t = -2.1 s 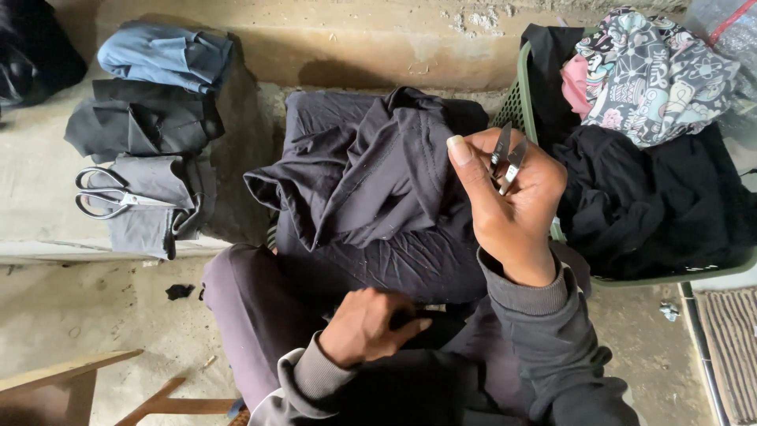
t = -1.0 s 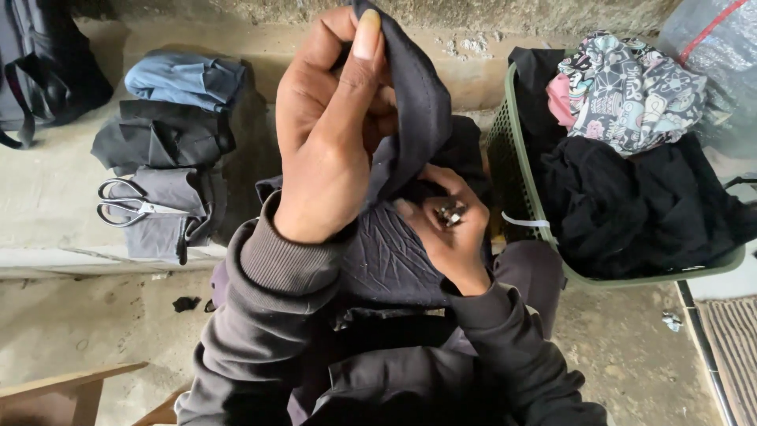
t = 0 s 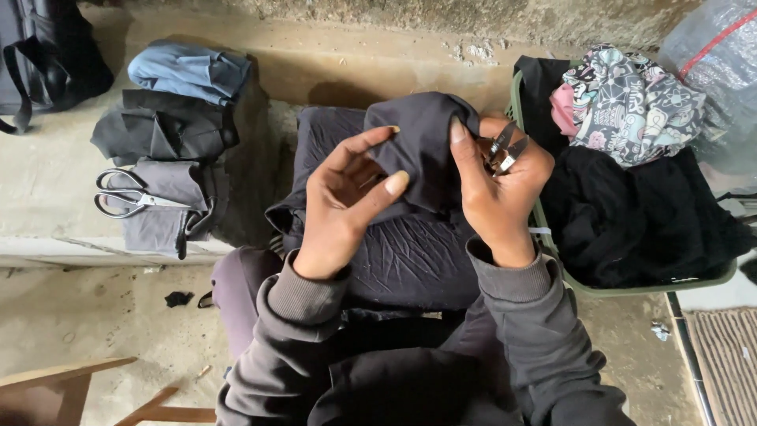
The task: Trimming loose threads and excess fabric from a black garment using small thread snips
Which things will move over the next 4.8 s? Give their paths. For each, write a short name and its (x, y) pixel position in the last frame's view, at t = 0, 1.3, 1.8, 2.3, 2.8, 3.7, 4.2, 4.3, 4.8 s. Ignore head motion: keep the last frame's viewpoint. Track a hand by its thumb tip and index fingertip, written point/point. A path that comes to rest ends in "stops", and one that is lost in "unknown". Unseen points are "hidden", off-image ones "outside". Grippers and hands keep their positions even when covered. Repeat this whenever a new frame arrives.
dark gray-black garment: (402, 166) (374, 204) (376, 194) (419, 152) (390, 213) (384, 219) (398, 209) (399, 207) (383, 195)
small thread snips: (505, 150) (450, 209) (490, 181) (668, 77) (584, 252) (481, 231) (656, 196) (673, 188) (600, 183)
left hand: (402, 180)/(391, 134) (301, 269)/(290, 263) (329, 275)/(322, 258) (191, 174)/(190, 189) (198, 216)/(205, 227) (200, 247)/(209, 246) (182, 248)/(181, 238) (187, 239)/(197, 237) (478, 244)/(456, 212)
right hand: (458, 123)/(466, 155) (443, 212)/(445, 198) (469, 173)/(472, 170) (628, 55)/(629, 56) (559, 260)/(565, 267) (460, 223)/(462, 221) (616, 169)/(613, 175) (633, 167)/(626, 171) (549, 181)/(539, 183)

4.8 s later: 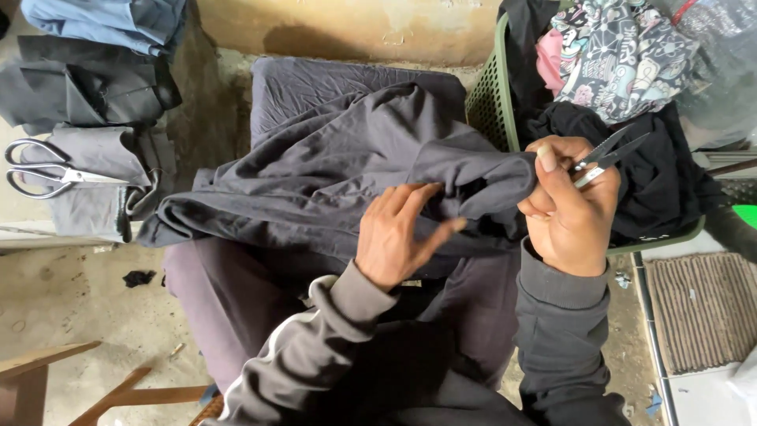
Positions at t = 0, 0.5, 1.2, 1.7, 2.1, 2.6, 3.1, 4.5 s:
dark gray-black garment: (355, 172) (367, 167) (361, 177) (377, 184) (379, 175) (358, 173) (359, 171) (368, 199)
small thread snips: (603, 156) (648, 151) (590, 146) (613, 144) (609, 147) (562, 188) (588, 207) (477, 168)
left hand: (462, 223)/(438, 188) (364, 195)/(370, 188) (453, 238)/(438, 225) (468, 340)/(442, 331) (463, 320)/(454, 284) (454, 182)/(457, 189) (439, 173)/(446, 196) (521, 415)/(518, 413)
right hand: (545, 154)/(533, 155) (593, 147)/(583, 142) (546, 147)/(540, 144) (578, 145)/(573, 144) (555, 159)/(542, 163) (479, 205)/(489, 163) (506, 207)/(505, 201) (437, 171)/(456, 155)

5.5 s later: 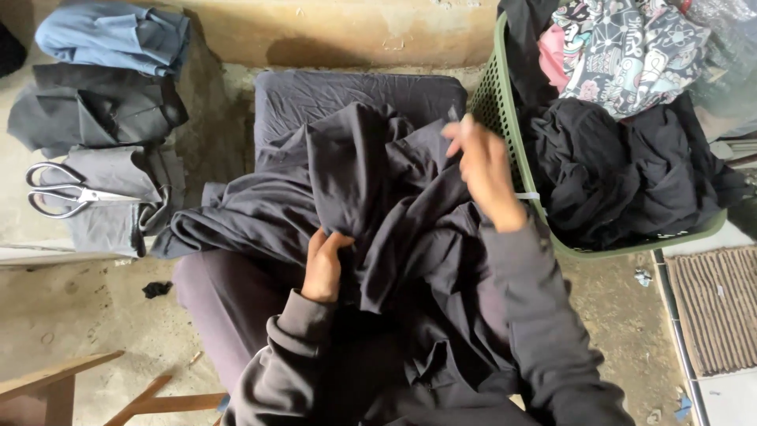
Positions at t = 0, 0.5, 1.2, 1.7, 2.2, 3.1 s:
dark gray-black garment: (361, 213) (355, 209) (357, 206) (337, 208) (340, 210) (379, 214)
small thread snips: (454, 120) (431, 108) (429, 118) stops
left hand: (344, 238)/(345, 234) (334, 252)/(334, 253) (338, 237)/(315, 224) (460, 231)/(409, 132) (436, 228)/(444, 208) (379, 223)/(356, 190)
right hand: (470, 118)/(445, 136) (432, 116)/(436, 108) (436, 125)/(439, 136) (471, 168)/(464, 171) (486, 251)/(488, 202) (530, 169)/(537, 156)

